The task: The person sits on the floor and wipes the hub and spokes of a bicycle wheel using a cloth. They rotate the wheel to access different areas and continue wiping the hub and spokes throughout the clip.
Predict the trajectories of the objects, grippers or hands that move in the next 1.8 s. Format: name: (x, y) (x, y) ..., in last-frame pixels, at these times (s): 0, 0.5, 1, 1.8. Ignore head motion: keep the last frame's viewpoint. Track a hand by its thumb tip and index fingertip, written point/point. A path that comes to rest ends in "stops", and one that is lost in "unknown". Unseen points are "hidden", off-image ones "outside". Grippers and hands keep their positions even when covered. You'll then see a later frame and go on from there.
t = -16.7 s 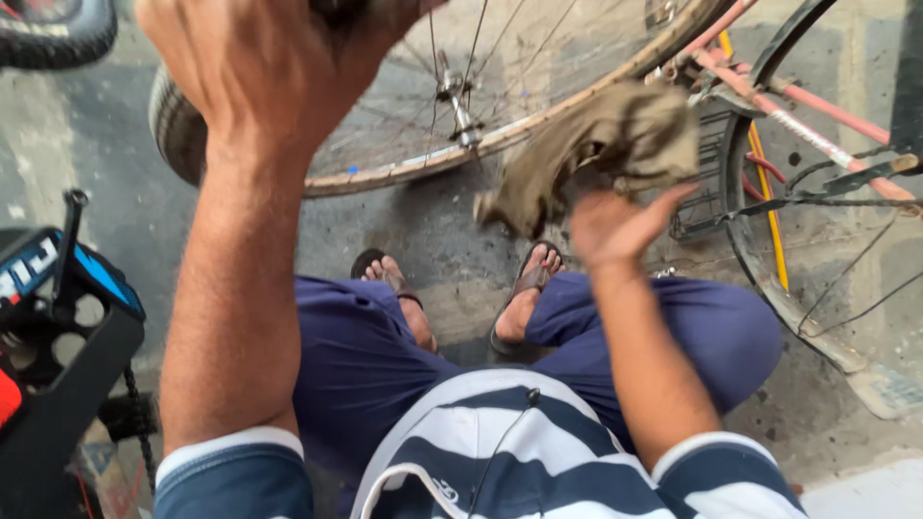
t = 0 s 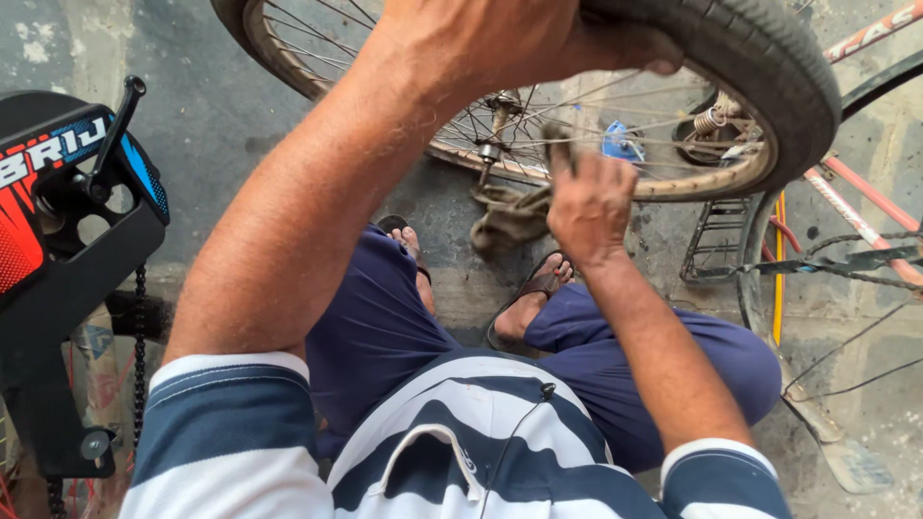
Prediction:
olive-brown cloth: (515, 216) (509, 198) (517, 200) (529, 187)
right hand: (571, 178)/(561, 136) (534, 205)/(523, 129) (565, 187)/(566, 144) (558, 165)/(553, 150)

